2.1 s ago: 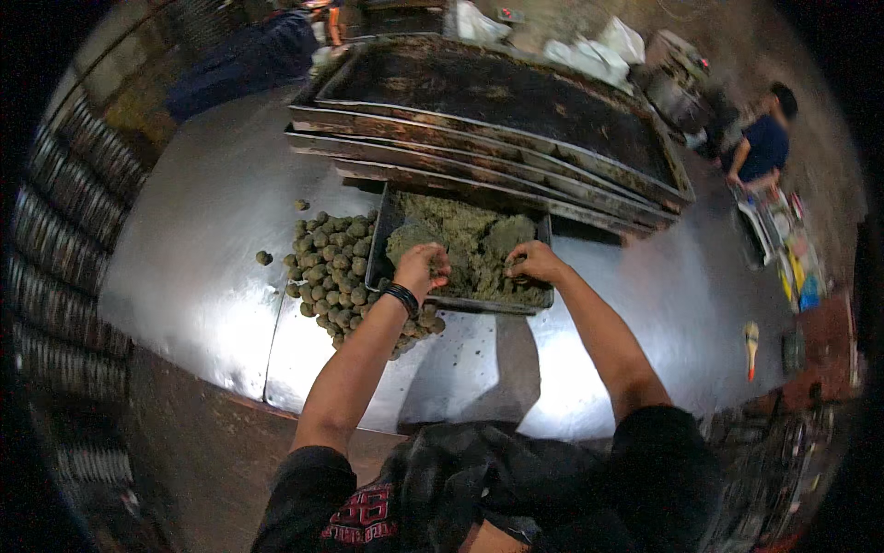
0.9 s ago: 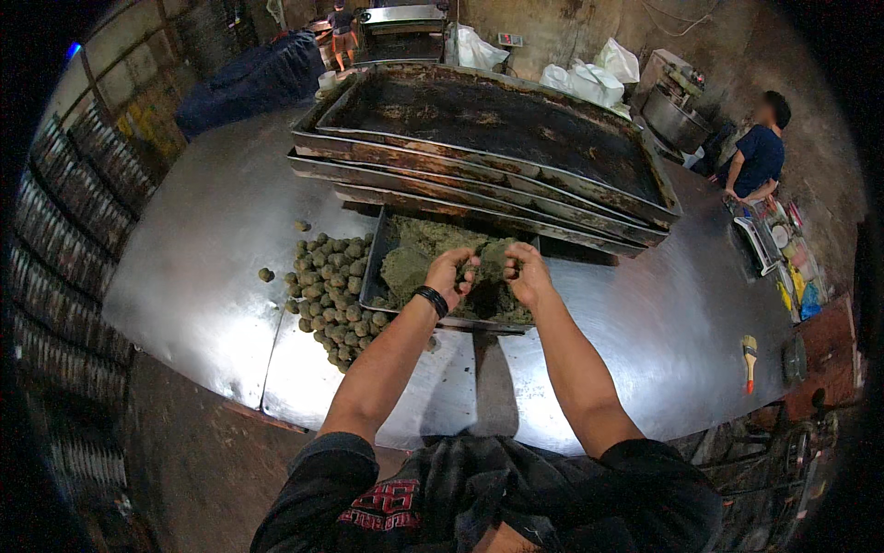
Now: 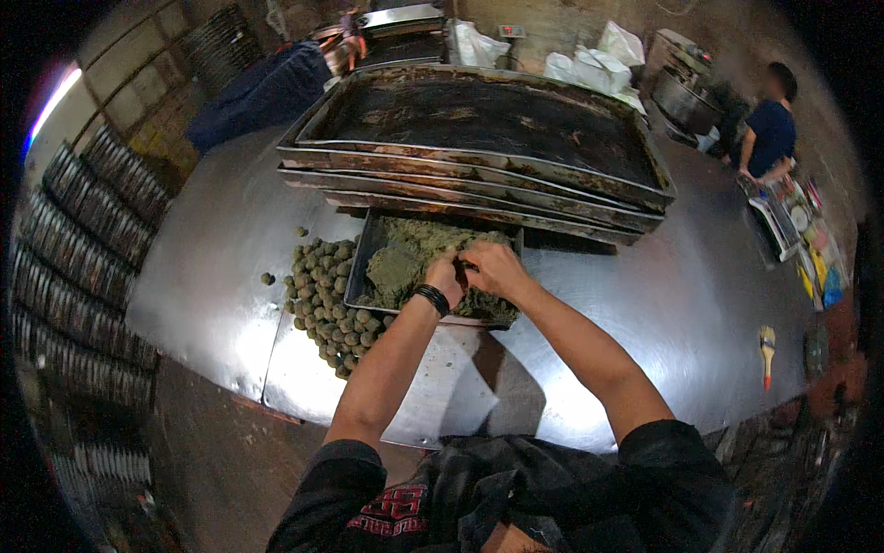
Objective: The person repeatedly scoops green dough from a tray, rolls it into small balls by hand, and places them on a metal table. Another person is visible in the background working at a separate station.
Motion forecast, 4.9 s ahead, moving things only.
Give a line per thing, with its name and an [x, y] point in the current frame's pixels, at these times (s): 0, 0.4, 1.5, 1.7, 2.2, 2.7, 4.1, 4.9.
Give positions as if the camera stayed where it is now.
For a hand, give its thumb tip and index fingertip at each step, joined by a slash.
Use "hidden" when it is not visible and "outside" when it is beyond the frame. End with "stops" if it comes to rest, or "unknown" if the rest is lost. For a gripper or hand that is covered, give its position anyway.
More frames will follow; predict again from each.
green dough ball: [470, 265] [477, 257] [500, 267] [503, 268] [506, 275] hidden [500, 260] [428, 275]
left hand: [454, 250]/[466, 253] [455, 257]/[462, 263] [452, 235]/[460, 256] [456, 238]/[465, 253] [439, 251]/[451, 269] [424, 240]/[436, 264] [445, 237]/[454, 247] [422, 263]/[435, 284]
right hand: [468, 274]/[465, 257] [479, 264]/[478, 263] [504, 234]/[498, 260] [509, 240]/[500, 254] [504, 246]/[498, 263] [501, 236]/[502, 259] [502, 233]/[496, 247] [486, 258]/[483, 280]

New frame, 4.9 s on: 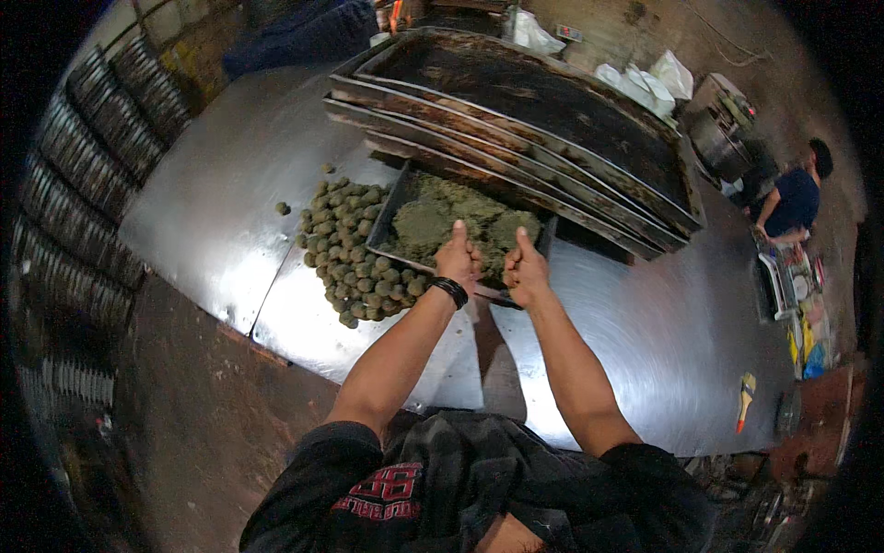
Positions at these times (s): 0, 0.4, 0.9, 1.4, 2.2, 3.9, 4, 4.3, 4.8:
green dough ball: [463, 235] [425, 234] hidden hidden hidden hidden hidden hidden hidden
left hand: [458, 222]/[466, 246] [343, 210]/[354, 233] [272, 203]/[281, 225] [321, 195]/[320, 192] [504, 258]/[498, 237] [477, 215]/[489, 226] [476, 214]/[487, 224] [464, 214]/[471, 238] [454, 207]/[465, 230]
right hand: [522, 232]/[513, 253] [427, 202]/[420, 224] [283, 237]/[300, 244] [424, 218]/[428, 215] [520, 275]/[517, 267] [526, 224]/[515, 238] [527, 222]/[517, 235] [524, 226]/[516, 248] [510, 223]/[501, 246]

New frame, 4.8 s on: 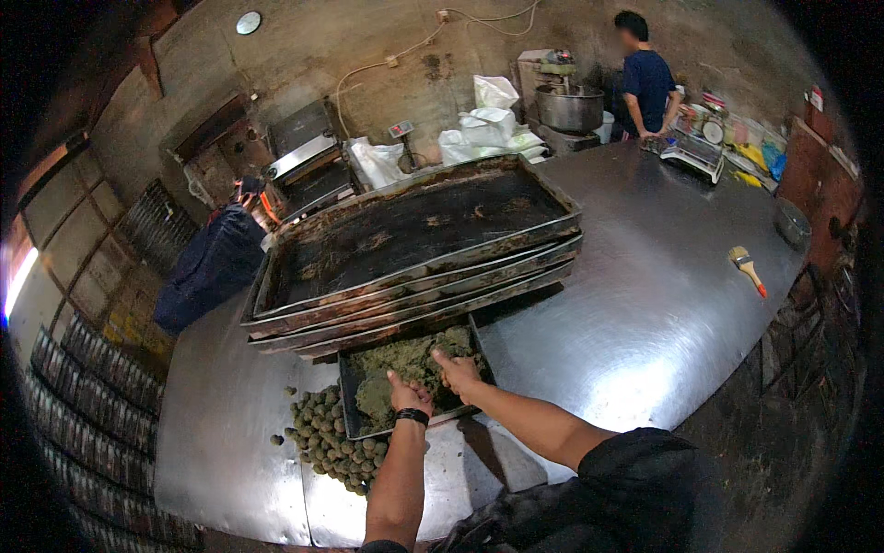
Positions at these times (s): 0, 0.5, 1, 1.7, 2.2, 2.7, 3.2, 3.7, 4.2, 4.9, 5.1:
green dough ball: hidden hidden hidden [408, 381] [339, 423] [300, 449] [291, 475] [284, 500] stops
green dough ball: hidden hidden hidden [448, 366] [366, 397] [320, 441] hidden hidden hidden hidden hidden
left hand: [388, 370]/[407, 381] [395, 370]/[412, 381] [396, 368]/[416, 381] [390, 362]/[403, 374] [327, 404]/[340, 406] [276, 434]/[293, 438] [266, 429]/[276, 431] [393, 397]/[389, 391] [421, 396]/[411, 391] [424, 359]/[434, 371] [421, 367]/[430, 383]
right hand: [436, 351]/[443, 371] [440, 356]/[447, 370] [436, 354]/[445, 374] [437, 345]/[442, 358] [357, 380]/[358, 386] [310, 430]/[313, 438] [296, 443]/[300, 436] [453, 365]/[443, 345] [473, 379]/[471, 375] [435, 376]/[430, 360] [431, 382]/[430, 371]

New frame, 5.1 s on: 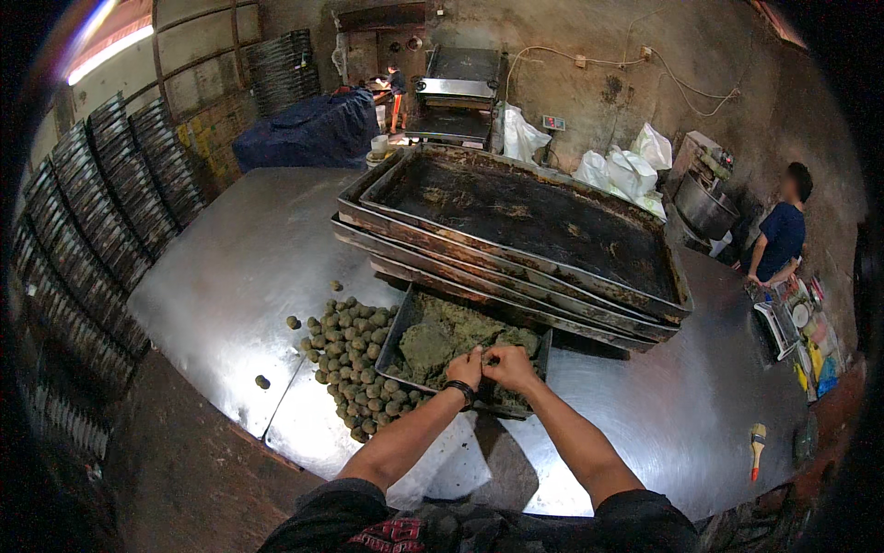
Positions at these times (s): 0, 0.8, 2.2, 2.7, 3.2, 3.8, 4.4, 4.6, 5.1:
green dough ball: hidden hidden [468, 360] hidden hidden [463, 363] [427, 361] [380, 359] [289, 352]
green dough ball: [489, 359] hidden [506, 362] hidden hidden [494, 369] [484, 356] [452, 367] hidden
left hand: [479, 345]/[475, 363] [453, 327]/[459, 346] [470, 335]/[470, 345] [455, 326]/[462, 349] [458, 325]/[459, 349] [458, 335]/[466, 353] [415, 333]/[427, 357] [384, 342]/[398, 366] [276, 329]/[295, 342]
right hand: [484, 365]/[488, 354] [509, 341]/[505, 358] [497, 347]/[496, 347] [519, 340]/[513, 356] [515, 345]/[504, 358] [500, 348]/[492, 353] [487, 339]/[480, 342] [447, 342]/[445, 351] [294, 360]/[310, 357]

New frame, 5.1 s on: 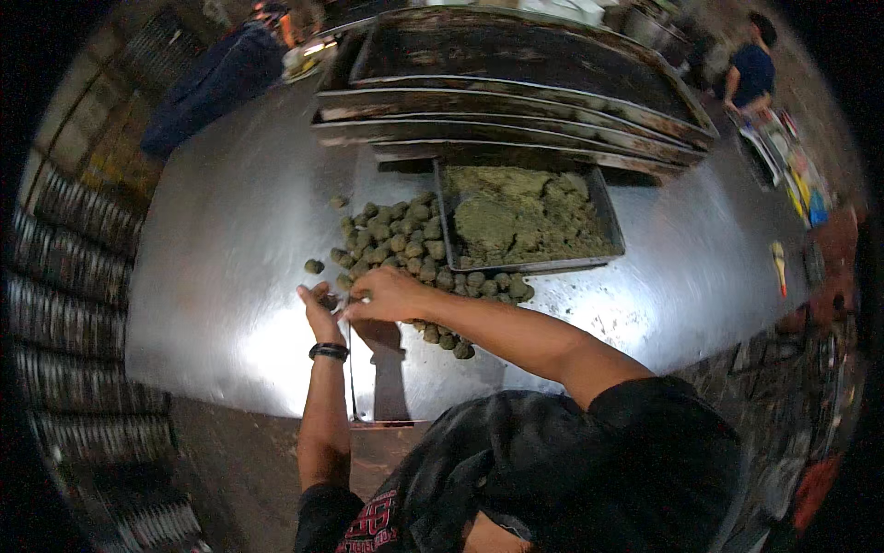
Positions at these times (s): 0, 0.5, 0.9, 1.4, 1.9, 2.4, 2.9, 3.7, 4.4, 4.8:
green dough ball: hidden hidden hidden hidden hidden [504, 228] [515, 225] [532, 219] [519, 222] [524, 228]
left hand: [304, 285]/[329, 286] [426, 246]/[410, 235] [560, 232]/[540, 223] [542, 192]/[544, 201] [521, 200]/[526, 208] [513, 220]/[506, 225] [539, 204]/[548, 215] [519, 194]/[530, 205] [518, 193]/[523, 205] [507, 199]/[520, 211]
right hand: [353, 309]/[366, 294] [561, 226]/[542, 198] [576, 243]/[569, 234] [574, 204]/[567, 190] [553, 209]/[549, 200] [581, 226]/[579, 219] [579, 216]/[570, 205] [577, 180]/[573, 198] [566, 208]/[564, 213] [565, 202]/[570, 216]

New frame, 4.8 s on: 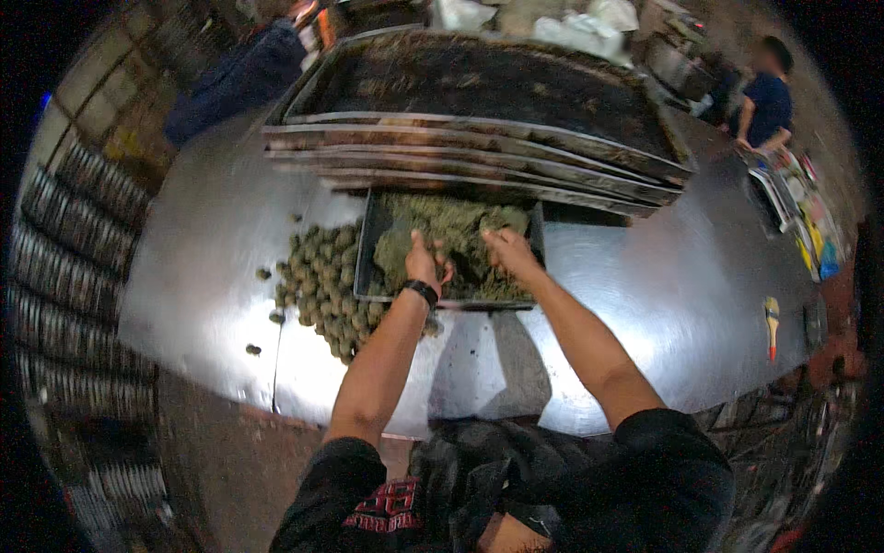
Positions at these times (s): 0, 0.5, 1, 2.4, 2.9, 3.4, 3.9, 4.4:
green dough ball: [439, 260] [440, 255] [441, 250] hidden [465, 257] [464, 255] [467, 250] [460, 251]
green dough ball: hidden [498, 240] hidden hidden [523, 248] [516, 246] [525, 236] [511, 243]
left hand: [423, 230]/[439, 242] [445, 239]/[445, 254] [420, 218]/[441, 237] [455, 221]/[464, 240] [451, 224]/[467, 246] [450, 222]/[462, 241] [458, 223]/[467, 233] [446, 225]/[458, 236]
right hand: [487, 235]/[495, 250] [497, 248]/[495, 243] [475, 234]/[486, 234] [518, 216]/[516, 237] [524, 213]/[520, 233] [517, 217]/[512, 234] [524, 211]/[517, 223] [514, 218]/[506, 227]

